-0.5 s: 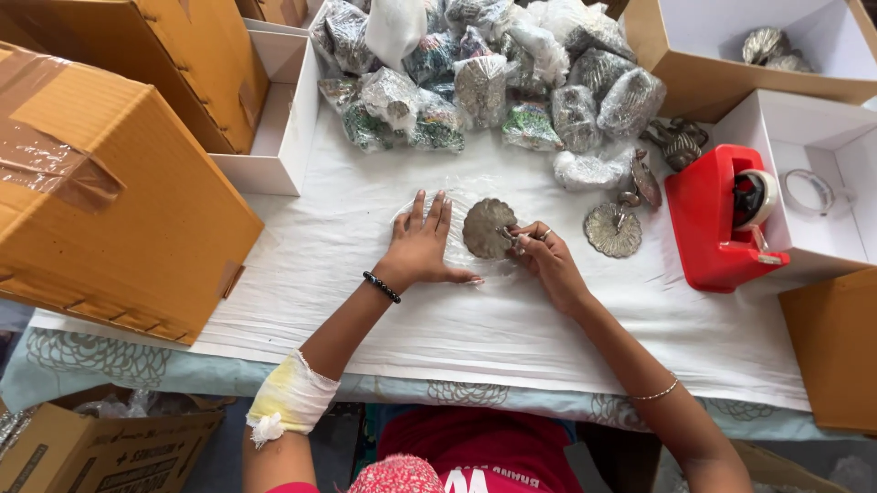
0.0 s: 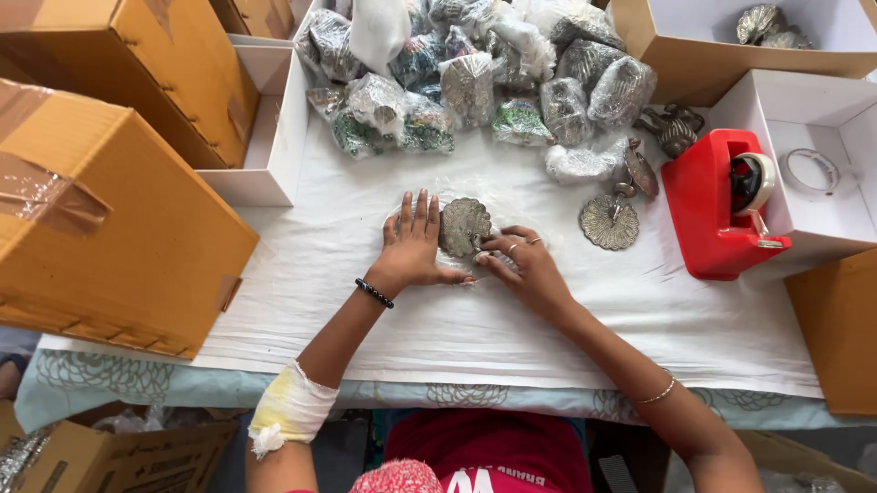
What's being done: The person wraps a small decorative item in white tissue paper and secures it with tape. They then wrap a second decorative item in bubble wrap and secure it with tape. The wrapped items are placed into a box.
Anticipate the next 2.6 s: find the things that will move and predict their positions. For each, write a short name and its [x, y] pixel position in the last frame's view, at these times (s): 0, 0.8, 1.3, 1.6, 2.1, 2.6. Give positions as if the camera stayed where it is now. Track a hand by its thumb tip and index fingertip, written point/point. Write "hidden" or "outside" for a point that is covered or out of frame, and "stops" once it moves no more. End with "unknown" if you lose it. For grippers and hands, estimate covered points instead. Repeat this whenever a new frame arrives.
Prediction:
silver peacock ornament with round fan tail: [466, 227] [470, 224] [489, 233] [469, 236] [478, 225] [469, 219]
clear bubble wrap sheet: [480, 230] [505, 219] [505, 221] [462, 229] stops
left hand: [469, 283]/[431, 195] [478, 267]/[466, 189] [497, 262]/[493, 198] [467, 208]/[474, 186] [456, 209]/[448, 197] [472, 225]/[467, 209]
right hand: [487, 259]/[489, 249] [548, 212]/[551, 217] [552, 213]/[554, 210] [540, 207]/[501, 203] [481, 278]/[469, 258] [492, 250]/[495, 220]

